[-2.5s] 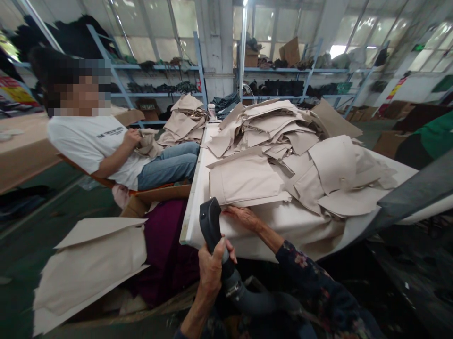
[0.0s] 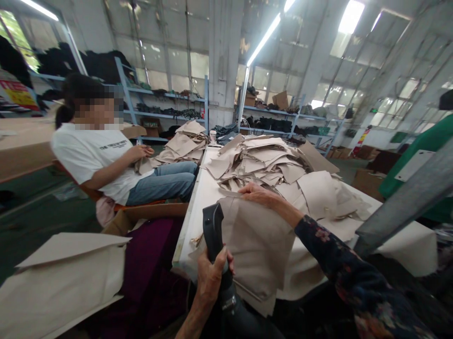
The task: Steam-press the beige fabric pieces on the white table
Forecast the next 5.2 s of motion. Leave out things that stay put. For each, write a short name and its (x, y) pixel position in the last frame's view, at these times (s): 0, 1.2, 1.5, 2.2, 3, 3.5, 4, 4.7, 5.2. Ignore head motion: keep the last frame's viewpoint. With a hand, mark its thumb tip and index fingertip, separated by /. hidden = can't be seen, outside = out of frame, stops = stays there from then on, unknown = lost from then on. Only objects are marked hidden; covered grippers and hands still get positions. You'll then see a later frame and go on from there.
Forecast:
black handheld steamer with hose: (216, 245) (210, 254) (205, 256) (217, 248) (215, 246) (216, 246) (217, 248) (222, 249) (221, 247)
beige fabric piece: (255, 245) (261, 199) (255, 209) (255, 209) (254, 211) stops
left hand: (227, 246)/(227, 250) (221, 255)/(223, 264) (216, 256)/(218, 264) (225, 246)/(228, 257) (225, 247)/(227, 258) (227, 250)/(226, 256) (229, 253)/(229, 260) (232, 252)/(233, 260) (231, 251)/(232, 256)
right hand: (243, 200)/(244, 205) (243, 201)/(235, 193) (237, 222)/(231, 211) (237, 227)/(231, 218) (226, 241)/(229, 234) (245, 211)/(246, 215) (236, 212)/(228, 213) (229, 233)/(225, 225) (229, 233)/(225, 229)

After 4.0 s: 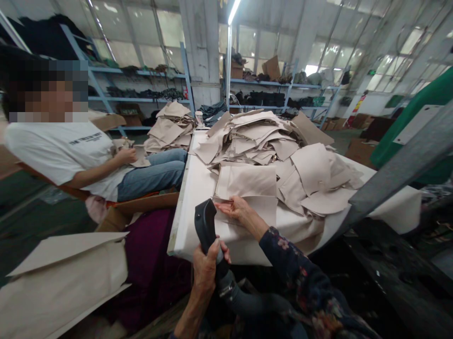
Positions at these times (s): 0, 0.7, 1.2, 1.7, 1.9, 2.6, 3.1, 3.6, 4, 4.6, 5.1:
black handheld steamer with hose: (209, 234) (214, 234) (213, 233) (216, 233) (217, 233) (210, 234) (206, 240) (194, 252) (189, 255) (204, 245) (202, 240)
beige fabric piece: (246, 192) (245, 195) (244, 193) (239, 196) (241, 199) (253, 213) (248, 188) (234, 203) (229, 207) (232, 214) (230, 217)
left hand: (221, 238)/(222, 244) (225, 236)/(227, 243) (223, 236)/(225, 240) (224, 233)/(227, 242) (226, 233)/(229, 244) (223, 238)/(224, 242) (217, 242)/(220, 246) (206, 254)/(211, 263) (203, 256)/(207, 263) (214, 245)/(219, 256) (214, 242)/(218, 250)
right hand: (228, 195)/(219, 198) (222, 217)/(217, 210) (222, 217)/(218, 214) (230, 223)/(229, 233) (222, 177)/(218, 177) (243, 165)/(244, 166) (233, 182)/(225, 173) (212, 218)/(207, 210) (222, 214)/(211, 209) (218, 205)/(219, 211) (216, 211)/(221, 217)

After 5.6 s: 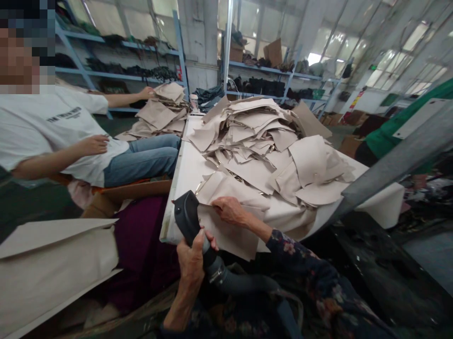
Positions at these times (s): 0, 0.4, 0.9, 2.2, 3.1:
black handheld steamer with hose: (193, 226) (198, 233) (204, 242) (221, 245) (213, 233)
beige fabric piece: (232, 209) (233, 216) (235, 220) (213, 191) (225, 198)
left hand: (205, 230)/(206, 233) (212, 237)/(212, 240) (220, 249)/(221, 251) (234, 251)/(234, 256) (229, 241)/(230, 249)
right hand: (217, 208)/(216, 213) (270, 205)/(269, 204) (256, 226)/(254, 227) (235, 187)/(229, 192) (236, 231)/(233, 228)

